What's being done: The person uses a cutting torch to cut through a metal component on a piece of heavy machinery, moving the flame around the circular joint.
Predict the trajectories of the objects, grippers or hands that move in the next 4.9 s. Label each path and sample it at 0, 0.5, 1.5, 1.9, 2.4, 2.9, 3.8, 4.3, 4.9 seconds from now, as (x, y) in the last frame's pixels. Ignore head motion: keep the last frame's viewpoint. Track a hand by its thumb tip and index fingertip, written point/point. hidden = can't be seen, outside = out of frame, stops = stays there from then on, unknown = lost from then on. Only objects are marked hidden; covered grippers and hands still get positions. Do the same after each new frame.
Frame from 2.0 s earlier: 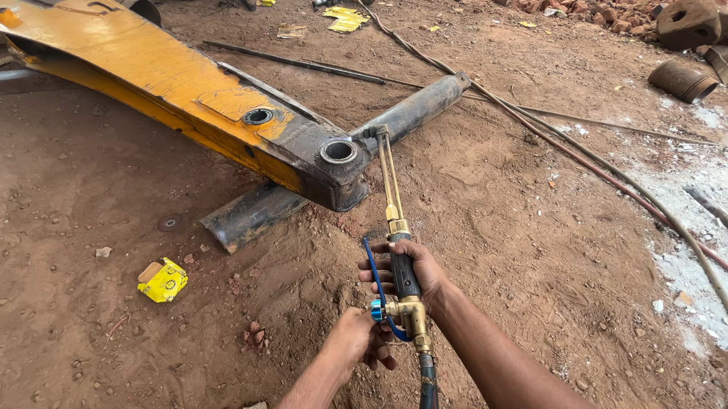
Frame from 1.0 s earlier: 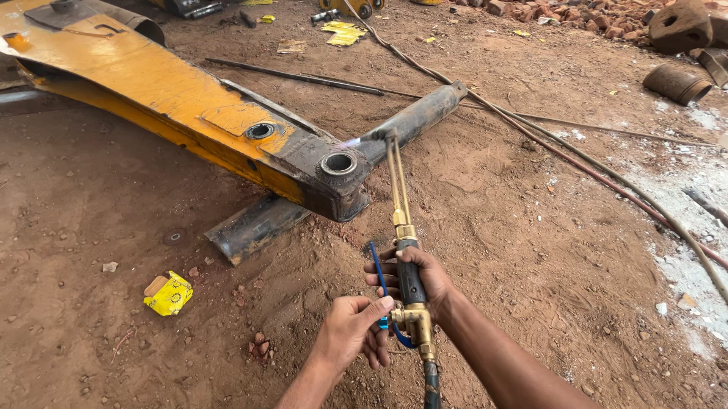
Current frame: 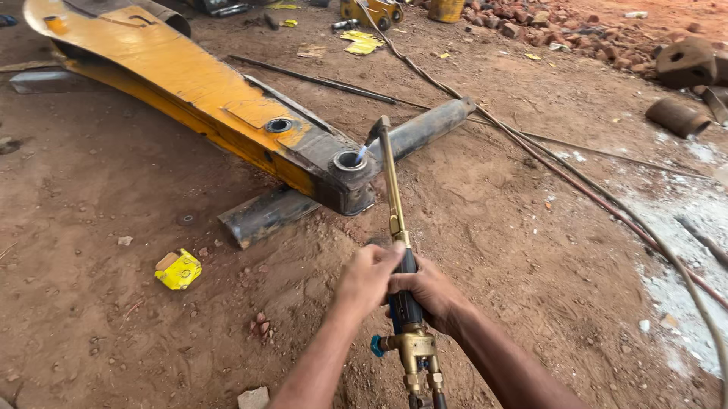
left hand: (396, 245)/(383, 258) (403, 256)/(389, 262) (402, 250)/(403, 266) stops
right hand: (388, 287)/(388, 272) (386, 283)/(385, 272) (393, 273)/(392, 263) stops

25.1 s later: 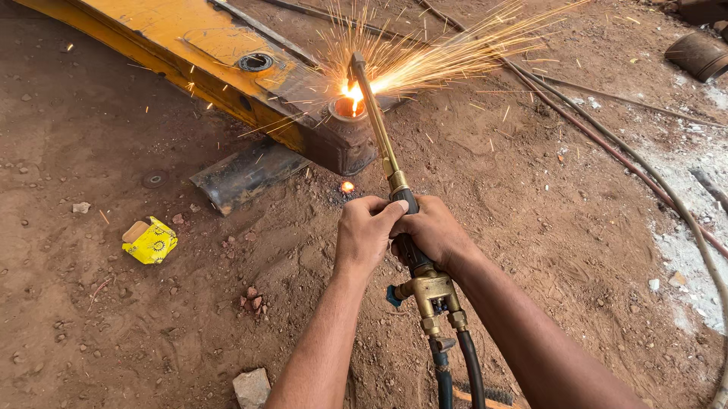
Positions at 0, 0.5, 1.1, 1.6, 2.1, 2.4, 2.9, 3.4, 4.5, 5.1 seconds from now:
brass cutting torch with black grip: (400, 187) (401, 187) (400, 189) (447, 275) (485, 341) (487, 354) (477, 355) (430, 281) (422, 205) (426, 201)
left hand: (403, 206)/(399, 214) (404, 206)/(398, 213) (403, 207)/(398, 216) (374, 314)/(368, 305) (353, 335)/(342, 334) (355, 342)/(339, 325) (363, 330)/(357, 324) (375, 314)/(363, 304) (436, 211)/(429, 232) (438, 209)/(430, 228)
right hand: (391, 225)/(389, 222) (392, 225)/(391, 222) (390, 226)/(389, 221) (421, 306)/(431, 280) (450, 359)/(461, 339) (454, 358)/(467, 335) (449, 348)/(461, 328) (406, 313)/(407, 289) (411, 238)/(408, 249) (415, 233)/(412, 247)

